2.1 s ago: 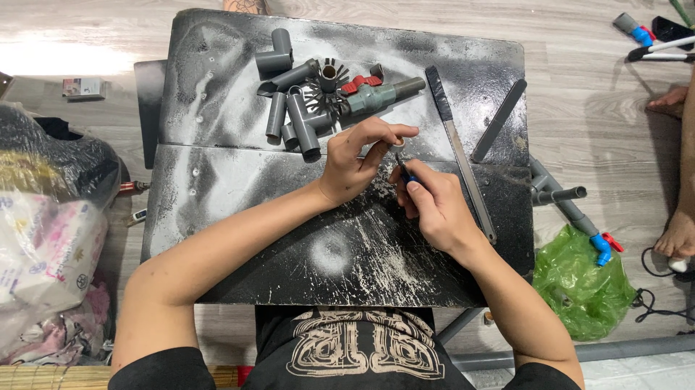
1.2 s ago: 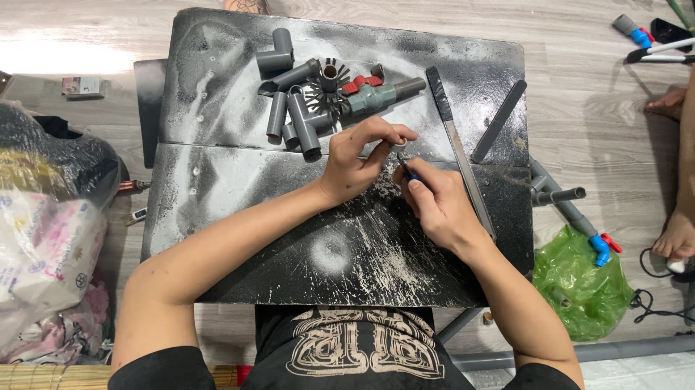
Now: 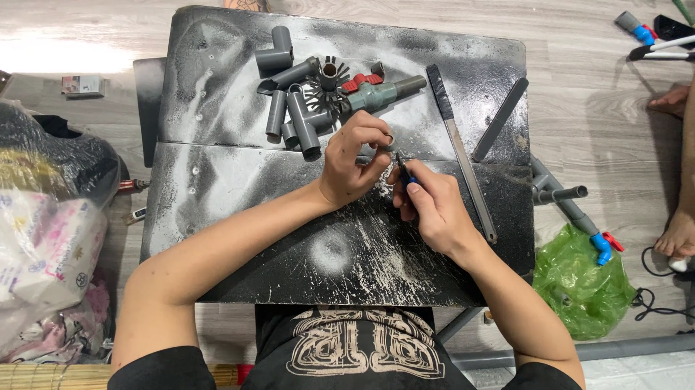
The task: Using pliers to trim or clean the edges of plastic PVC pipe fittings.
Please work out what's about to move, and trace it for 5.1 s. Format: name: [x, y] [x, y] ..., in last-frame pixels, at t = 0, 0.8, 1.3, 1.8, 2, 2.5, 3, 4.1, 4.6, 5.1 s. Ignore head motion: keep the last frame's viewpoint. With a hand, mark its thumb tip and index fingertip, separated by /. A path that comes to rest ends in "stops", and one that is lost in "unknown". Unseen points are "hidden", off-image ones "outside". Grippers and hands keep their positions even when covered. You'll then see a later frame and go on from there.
small gray PVC pipe piece: [386, 144] [389, 144] [390, 144] [392, 143] [393, 138] stops
left hand: [394, 153]/[382, 138] [394, 152]/[384, 140] [396, 152]/[385, 141] [396, 151]/[386, 140] [387, 140]/[387, 134] [392, 139]/[391, 135] [393, 140]/[392, 136] [393, 142]/[392, 135] [393, 136]/[389, 133] [394, 136]/[392, 132]

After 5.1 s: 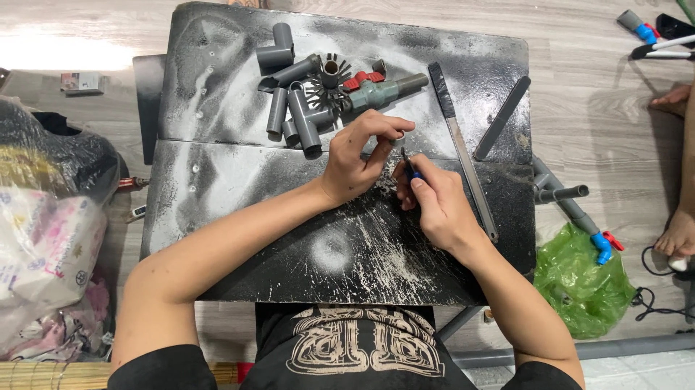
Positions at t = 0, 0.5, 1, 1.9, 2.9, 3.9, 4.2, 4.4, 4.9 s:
blue-handled cutting pliers: [412, 170] [412, 169] [422, 159] [425, 149] [433, 152] outside [591, 158] [528, 141] [455, 144]
small gray PVC pipe piece: [399, 136] [400, 137] [405, 137] [405, 132] [389, 136] [384, 143] [381, 143] [381, 137] [403, 141]
left hand: [394, 136]/[393, 132] [392, 137]/[393, 130] [405, 135]/[409, 119] [403, 127]/[405, 119] [393, 131]/[408, 129] [396, 140]/[408, 138] [397, 137]/[409, 135] stops
right hand: [414, 180]/[400, 176] [416, 177]/[401, 175] [425, 169]/[408, 166] [428, 159]/[410, 157] [436, 160]/[416, 159] [612, 135]/[544, 115] [681, 160]/[628, 119] [549, 146]/[507, 126] [454, 150]/[440, 131]

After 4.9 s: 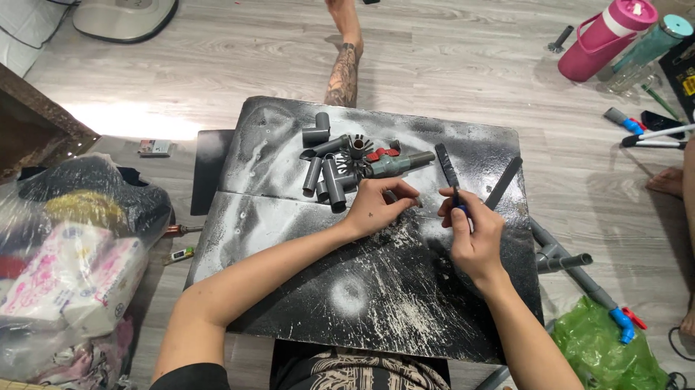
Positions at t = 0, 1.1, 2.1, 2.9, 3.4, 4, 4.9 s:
small gray PVC pipe piece: [415, 202] [407, 190] [387, 181] [403, 182] [412, 185] [397, 189] [403, 186]
left hand: [412, 199]/[417, 194] [409, 189]/[416, 180] [402, 181]/[409, 171] [408, 191]/[411, 172] [410, 193]/[413, 176] [408, 189]/[404, 188] [408, 186]/[407, 188]
right hand: [456, 206]/[444, 191] [450, 203]/[442, 189] [645, 229]/[609, 200] [446, 202]/[452, 188] [438, 206]/[446, 191] stops

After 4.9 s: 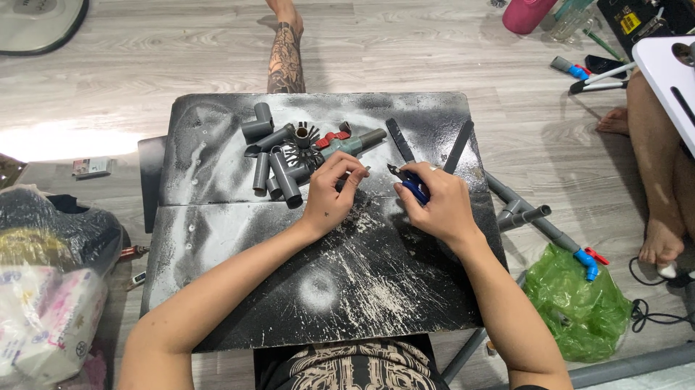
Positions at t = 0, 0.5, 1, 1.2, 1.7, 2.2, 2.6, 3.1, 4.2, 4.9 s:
small gray PVC pipe piece: [359, 171] [365, 166] [367, 173] [366, 176] [367, 171] [363, 167] [371, 179] [366, 173] [375, 188] [364, 166]
left hand: [364, 170]/[364, 172] [367, 171]/[367, 169] [373, 182]/[372, 175] [373, 186]/[370, 178] [372, 179]/[370, 174] [366, 174]/[371, 167] [373, 187]/[372, 179] [371, 181]/[373, 177] [376, 195]/[367, 185] [365, 174]/[362, 151]

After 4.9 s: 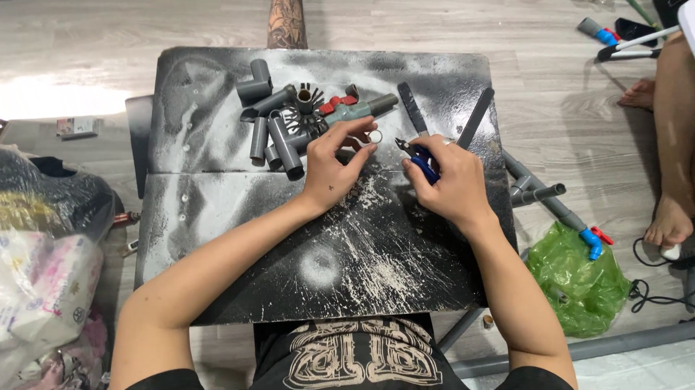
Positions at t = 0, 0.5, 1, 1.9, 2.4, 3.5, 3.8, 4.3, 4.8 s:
small gray PVC pipe piece: [374, 136] [380, 143] [380, 144] [381, 146] [382, 146] [378, 149] [373, 149] [359, 161] [358, 158]
left hand: [373, 145]/[372, 119] [376, 147]/[383, 128] [371, 147]/[383, 129] [369, 145]/[382, 133] [370, 147]/[383, 136] [381, 161]/[381, 141] [374, 159]/[376, 143] [379, 163]/[381, 154] [375, 157]/[377, 151]

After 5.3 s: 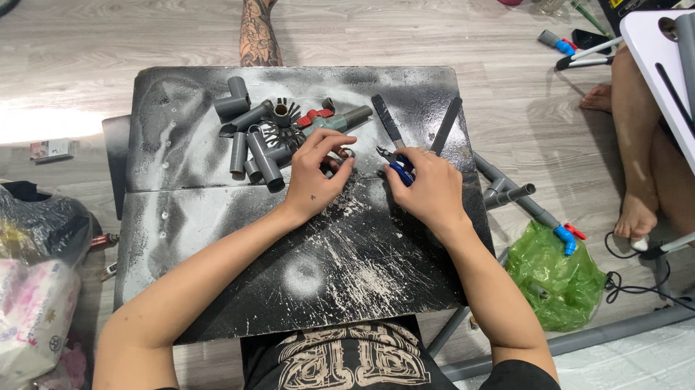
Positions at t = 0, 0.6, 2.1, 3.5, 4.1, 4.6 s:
blue-handled cutting pliers: [395, 166] [397, 166] [388, 200] [389, 180] [397, 188] [390, 179]
small gray PVC pipe piece: [344, 155] [346, 154] [348, 151] [360, 166] stops
left hand: [351, 158]/[355, 141] [350, 159]/[355, 140] [352, 156]/[348, 139] [360, 175]/[367, 149] [371, 204]/[388, 184] [362, 178]/[367, 155]
right hand: [387, 167]/[398, 154] [388, 167]/[399, 153] [379, 213]/[375, 188] [384, 186]/[387, 170] [382, 192]/[380, 170] [379, 185]/[380, 167]

